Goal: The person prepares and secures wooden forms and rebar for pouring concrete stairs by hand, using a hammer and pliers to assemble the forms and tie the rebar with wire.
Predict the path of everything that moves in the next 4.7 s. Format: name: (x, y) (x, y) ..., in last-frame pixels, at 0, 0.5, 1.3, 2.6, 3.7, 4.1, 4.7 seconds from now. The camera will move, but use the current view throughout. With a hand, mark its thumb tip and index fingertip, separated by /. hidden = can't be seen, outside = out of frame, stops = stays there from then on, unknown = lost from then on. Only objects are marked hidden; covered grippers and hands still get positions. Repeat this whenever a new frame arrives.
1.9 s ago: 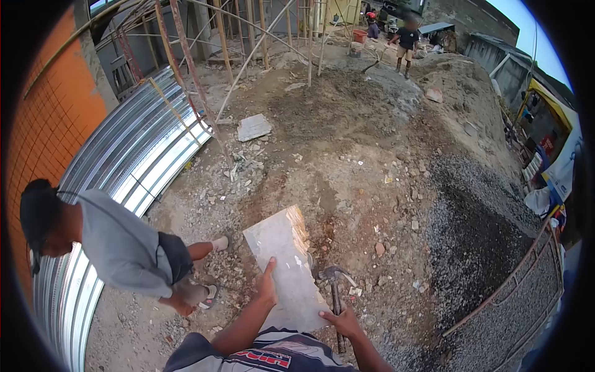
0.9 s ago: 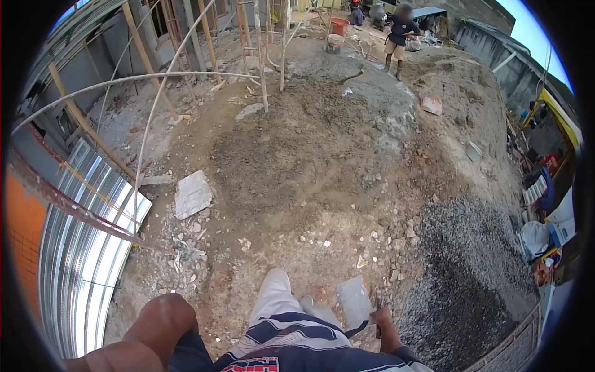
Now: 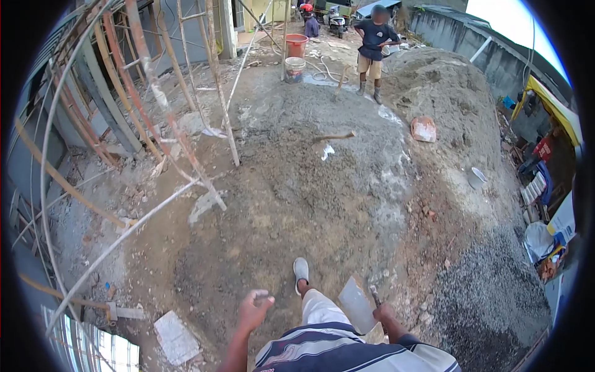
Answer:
grey plywood piece with broken edge: (358, 305) (261, 169) (211, 135) (128, 143) (98, 172) (79, 162) (76, 159)
claw hammer with dark metal handle: (376, 299) (275, 168) (226, 126) hidden hidden hidden (110, 140)
left hand: (272, 301)/(266, 295) (240, 182)/(241, 192) (216, 140)/(220, 142) (131, 140)/(132, 146) (99, 170)/(100, 175) (79, 160)/(81, 163) (75, 158)/(76, 161)
right hand: (377, 313)/(380, 310) (288, 176)/(288, 172) (236, 125)/(236, 123) (194, 126)/(200, 125) (127, 123)/(130, 121) (118, 126)/(120, 124) (109, 141)/(109, 140)

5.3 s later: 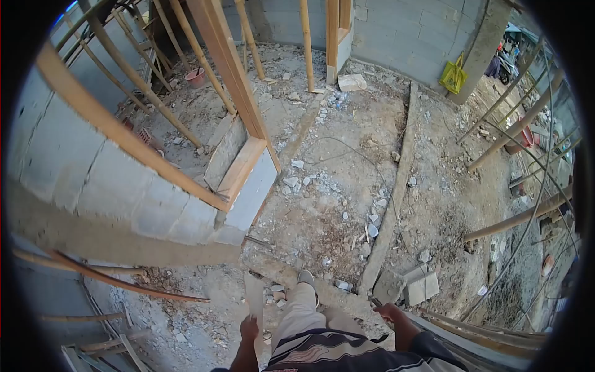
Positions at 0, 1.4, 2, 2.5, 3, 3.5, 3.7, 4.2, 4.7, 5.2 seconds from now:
grey plywood piece with broken edge: (254, 302) (277, 97) (221, 72) (196, 76) (163, 83) (136, 101) (131, 101) (132, 80) (131, 72) (123, 93)
claw hammer with dark metal handle: (379, 306) (384, 113) (295, 71) (221, 81) (195, 91) (166, 75) (167, 72) (159, 71) (153, 70) (148, 64)
left hand: (254, 316)/(255, 317) (272, 96)/(273, 99) (216, 75)/(217, 76) (192, 79)/(194, 82) (162, 84)/(164, 84) (134, 102)/(136, 102) (129, 101)/(131, 102) (130, 82)/(131, 82) (130, 74)/(130, 74) (124, 91)/(124, 93)
right hand: (373, 308)/(384, 315) (382, 120)/(386, 124) (295, 70)/(300, 70) (223, 80)/(230, 80) (192, 93)/(198, 93) (165, 75)/(172, 73) (165, 73)/(172, 71) (157, 71)/(162, 69) (150, 71)/(154, 71) (144, 69)/(148, 68)

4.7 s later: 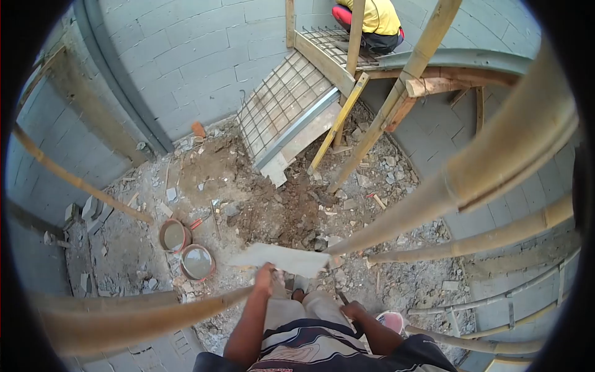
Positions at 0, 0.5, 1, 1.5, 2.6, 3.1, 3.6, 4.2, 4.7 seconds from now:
grey plywood piece with broken edge: (281, 259) (218, 232) (211, 164) (280, 90) (406, 26) (391, 52) (385, 50) (382, 50) (379, 53)
claw hammer with dark metal handle: (344, 300) (340, 244) (333, 178) (329, 193) hidden hidden hidden hidden hidden
left hand: (272, 264)/(274, 266) (220, 230)/(222, 232) (205, 164)/(207, 165) (266, 87)/(267, 86) (400, 23)/(398, 24) (384, 48)/(381, 45) (382, 50)/(383, 47) (382, 50)/(383, 49) (380, 52)/(379, 52)
right hand: (339, 309)/(348, 313) (320, 252)/(333, 263) (326, 188)/(334, 206) (322, 200)/(326, 209) (334, 184)/(327, 192) (334, 175)/(325, 181) (370, 157)/(365, 163) (350, 170)/(346, 174) (347, 168)/(344, 171)

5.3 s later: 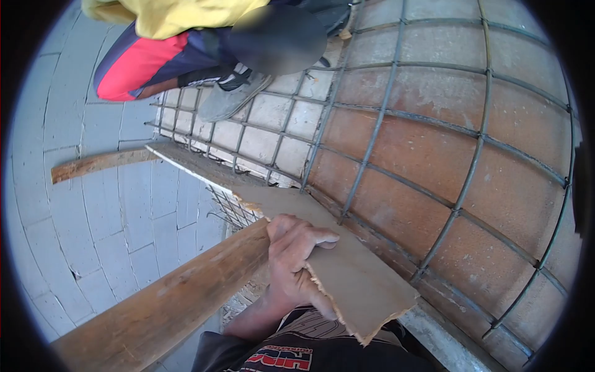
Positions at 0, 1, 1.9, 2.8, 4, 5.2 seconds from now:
grey plywood piece with broken edge: (335, 260) (326, 292) (301, 269) (300, 272) (298, 264) (297, 255)
claw hammer with dark metal handle: hidden hidden (337, 305) (241, 190) stops
left hand: (338, 319)/(328, 238) (329, 296)/(312, 265) (319, 303)/(308, 251) (313, 305)/(306, 253) (253, 204)/(231, 175) (246, 198)/(233, 178)
right hand: (396, 294)/(395, 304) (390, 297)/(393, 305) (335, 315)/(348, 304) (273, 283)/(277, 266) (316, 300)/(335, 301) (332, 295)/(328, 284)

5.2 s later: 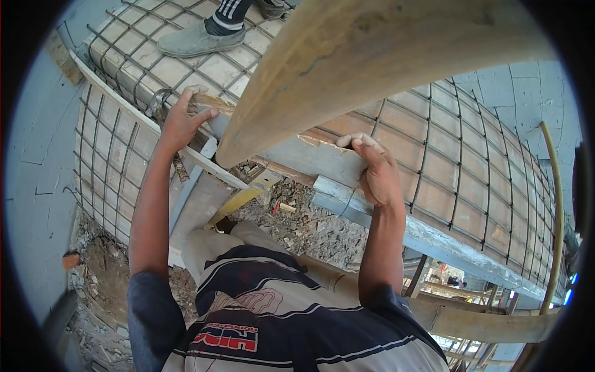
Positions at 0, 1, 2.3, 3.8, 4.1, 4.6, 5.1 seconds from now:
grey plywood piece with broken edge: (288, 149) (278, 149) (354, 156) (336, 135) (329, 161) (330, 163) (324, 164)
left hand: (215, 111)/(205, 91) (215, 115)/(205, 91) (333, 168)/(332, 151) (327, 162)/(315, 159) (346, 172)/(324, 159) (345, 167)/(319, 161) (345, 157)/(300, 154)
right hand: (360, 137)/(342, 146) (358, 149)/(346, 157) (390, 172)/(390, 158) (351, 162)/(360, 150) (420, 166)/(413, 153) (362, 158)/(354, 169) (364, 151)/(353, 161)

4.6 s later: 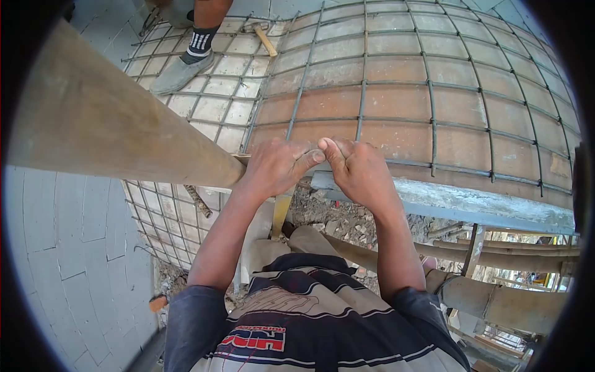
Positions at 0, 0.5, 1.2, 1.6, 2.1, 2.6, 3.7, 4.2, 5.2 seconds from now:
grey plywood piece with broken edge: (305, 160) (302, 162) (272, 174) (263, 166) (257, 175) stops
left hand: (322, 157)/(304, 158) (318, 146)/(285, 159) (216, 227)/(211, 201) (209, 129)/(207, 136) (207, 165)/(200, 154) (211, 168)/(196, 159) (210, 170)/(195, 171) (210, 170)/(196, 164) (232, 197)/(194, 172)
right hand: (326, 143)/(335, 155) (329, 134)/(334, 146) (328, 142)/(331, 144) (321, 142)/(332, 140) (312, 152)/(332, 157) (310, 156)/(332, 159) (311, 153)/(328, 152) (312, 152)/(326, 146) (314, 151)/(330, 147)

